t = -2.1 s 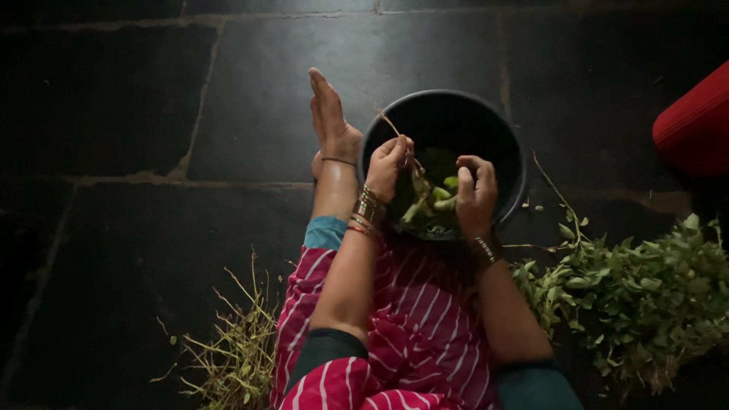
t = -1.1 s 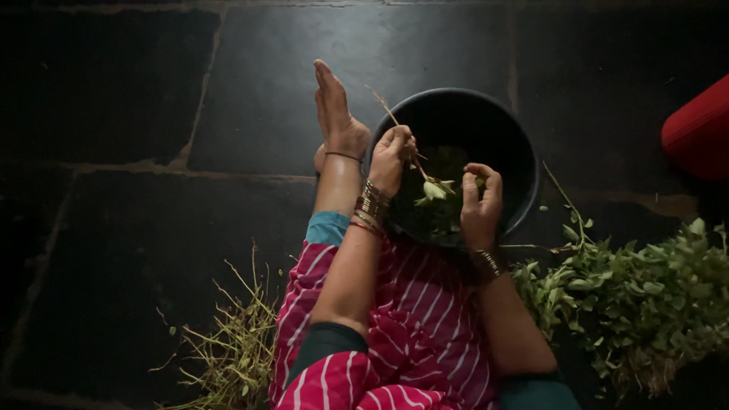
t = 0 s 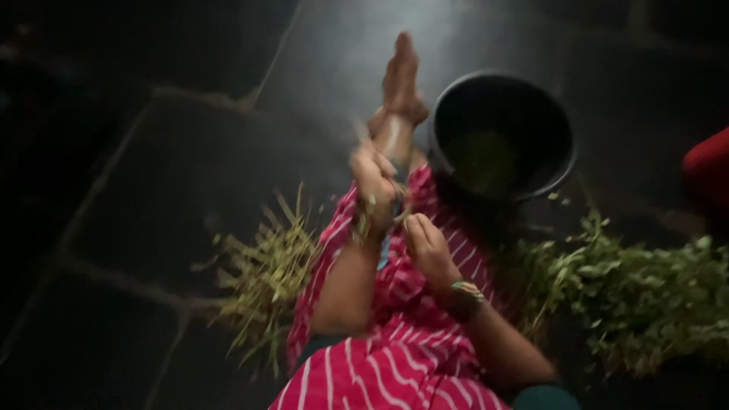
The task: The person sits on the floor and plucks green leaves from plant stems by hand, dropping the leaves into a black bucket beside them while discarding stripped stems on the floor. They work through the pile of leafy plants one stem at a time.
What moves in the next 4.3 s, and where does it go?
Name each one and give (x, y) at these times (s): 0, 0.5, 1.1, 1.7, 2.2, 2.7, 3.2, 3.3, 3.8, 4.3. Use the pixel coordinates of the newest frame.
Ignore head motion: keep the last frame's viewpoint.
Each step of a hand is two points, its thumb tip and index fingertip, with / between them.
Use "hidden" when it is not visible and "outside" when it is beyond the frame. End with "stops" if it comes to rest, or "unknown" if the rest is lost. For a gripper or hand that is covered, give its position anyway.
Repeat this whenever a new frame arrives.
leafy stem with pale root: (382, 171) (349, 212) (244, 200) hidden hidden hidden hidden hidden hidden hidden
short leafy stem: hidden hidden hidden hidden hidden (451, 253) (406, 292) (404, 298) (415, 292) (417, 275)
left hand: (344, 138)/(350, 144) (336, 181)/(342, 193) (249, 203)/(260, 209) (247, 281)/(244, 279) (372, 267)/(372, 259) (465, 320)/(477, 304) (414, 264)/(424, 264) (403, 257)/(422, 261) (393, 249)/(411, 250) (410, 255)/(421, 258)
right hand: (411, 222)/(406, 235) (409, 261)/(394, 271) (614, 309)/(585, 296) (553, 273)/(558, 271) (529, 280)/(532, 284) (486, 305)/(481, 305) (486, 285)/(465, 282) (472, 286)/(448, 283) (429, 298)/(416, 288) (420, 272)/(406, 259)

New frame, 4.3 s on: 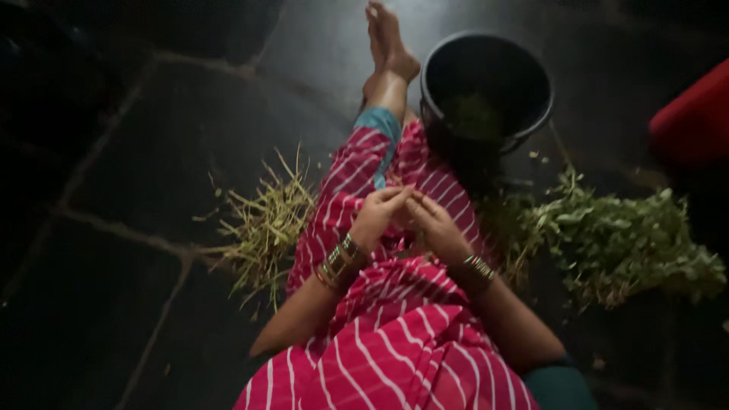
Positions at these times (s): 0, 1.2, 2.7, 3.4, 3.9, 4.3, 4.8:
small leaf sprig: hidden hidden (466, 96) (465, 105) (462, 95) (464, 99) (506, 97)
left hand: (404, 191)/(414, 195) (323, 180)/(311, 171) (454, 90)/(456, 94) (459, 110)/(458, 111) (454, 103)/(460, 95) (459, 106)/(467, 90) (408, 81)/(414, 72)
right hand: (413, 206)/(399, 198) (510, 90)/(503, 91) (477, 93)/(480, 84) (474, 95)/(477, 89) (463, 101)/(472, 82) (468, 104)/(469, 98) (515, 94)/(508, 93)

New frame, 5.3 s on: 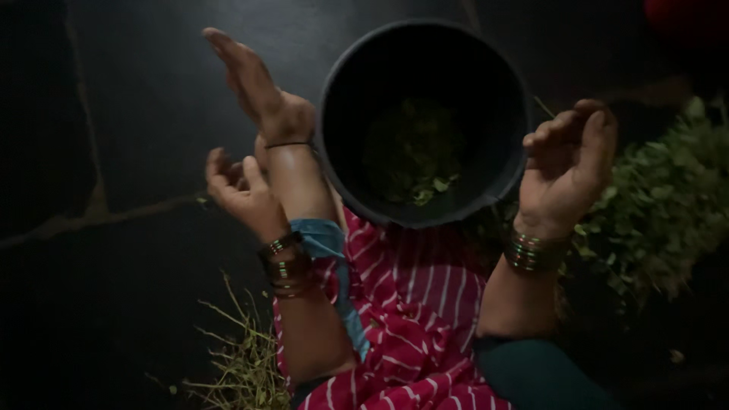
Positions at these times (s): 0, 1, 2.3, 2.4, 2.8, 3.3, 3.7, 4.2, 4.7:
thin leafy stem: hidden hidden outside outside outside outside outside (397, 400) (392, 405)
left hand: (243, 159)/(213, 149) (354, 329)/(332, 300) outside/(328, 407) outside outside/(362, 405) outside/(388, 401) outside/(360, 408) (383, 385)/(386, 377) outside
right hand: (606, 122)/(584, 112) (525, 255)/(538, 247) (481, 369)/(477, 358) (478, 363)/(476, 352) outside/(443, 388) (445, 384)/(436, 372) (445, 396)/(423, 362) (414, 409)/outside (587, 347)/(584, 379)

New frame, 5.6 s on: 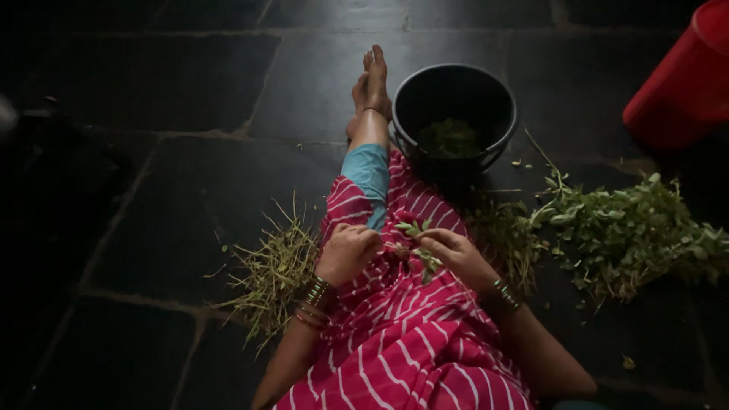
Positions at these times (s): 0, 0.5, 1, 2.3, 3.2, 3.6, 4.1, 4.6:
black bucket: (453, 120) (453, 120) (453, 120) (453, 120) (453, 120) (436, 109) (359, 211) (372, 205)
thin leafy stem: (394, 246) (392, 231) (310, 196) hidden hidden hidden hidden hidden
leafy stem with long root: (419, 232) (419, 232) (419, 232) (419, 232) (311, 198) (270, 219) (257, 210) (407, 136)
left hand: (381, 248)/(378, 245) (385, 222)/(384, 220) (298, 194)/(294, 196) (307, 249)/(301, 235) (314, 226)/(313, 221) (269, 222)/(263, 215) (270, 194)/(263, 183) (405, 107)/(414, 107)
right hand: (430, 242)/(419, 239) (403, 238)/(395, 246) (398, 250)/(400, 263) (546, 228)/(532, 245) (438, 147)/(449, 140) (461, 150)/(459, 147) (437, 205)/(432, 201) (453, 205)/(447, 205)

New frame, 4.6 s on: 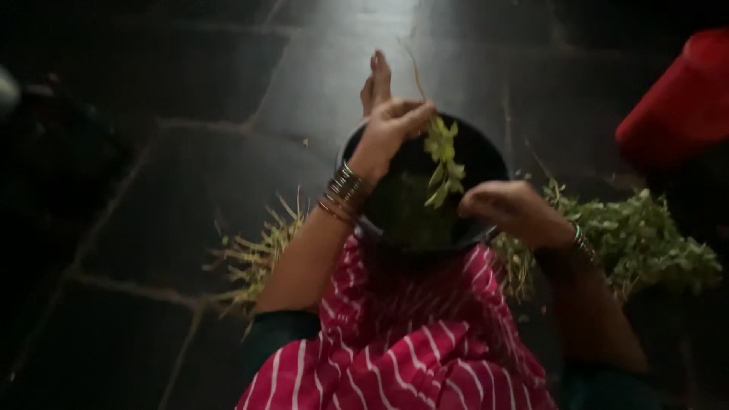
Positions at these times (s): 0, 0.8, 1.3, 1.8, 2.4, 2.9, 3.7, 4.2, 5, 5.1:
black bucket: (424, 188) (431, 188) (431, 188) (431, 188) (431, 188) (431, 188) (431, 188) (431, 188) (513, 155) (527, 155)
leafy stem with long root: (436, 132) (423, 145) (373, 123) (404, 129) (392, 130) (334, 105) (334, 119) (244, 193) hidden hidden
left hand: (427, 107)/(433, 108) (420, 124)/(425, 130) (358, 93)/(364, 99) (390, 110)/(397, 111) (379, 109)/(384, 114) (317, 91)/(321, 90) (308, 110)/(318, 109) (221, 193)/(220, 195) (260, 302)/(230, 293) (258, 286)/(233, 279)
right hand: (469, 204)/(461, 205) (428, 143)/(431, 152) (416, 170)/(425, 176) (424, 152)/(416, 153) (408, 160)/(409, 170) (396, 222)/(399, 230) (398, 247)/(403, 252) (492, 183)/(510, 154) (580, 187)/(584, 180) (575, 189)/(595, 178)

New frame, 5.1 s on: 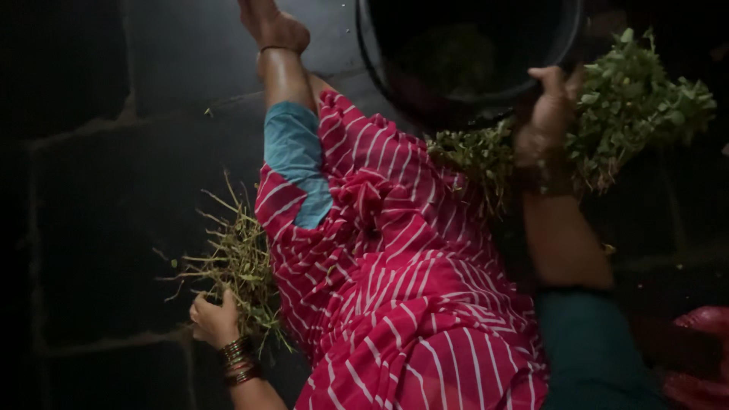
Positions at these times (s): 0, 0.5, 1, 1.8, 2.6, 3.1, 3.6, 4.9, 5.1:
black bucket: (469, 48) (439, 58) outside stops
left hand: (229, 287)/(201, 290) (357, 236)/(343, 221) (159, 78)/(150, 66) (361, 143)/(356, 127) (323, 88)/(321, 87) (292, 31)/(288, 30) (241, 78)/(231, 76) (370, 93)/(371, 88) (361, 77)/(362, 70)
right hand: (539, 73)/(563, 46) (496, 78)/(487, 75) (494, 175)/(496, 169) (471, 173)/(486, 156) (445, 78)/(443, 82) (349, 181)/(348, 174) (346, 172)/(351, 170) (510, 123)/(526, 126) (522, 97)/(527, 97)

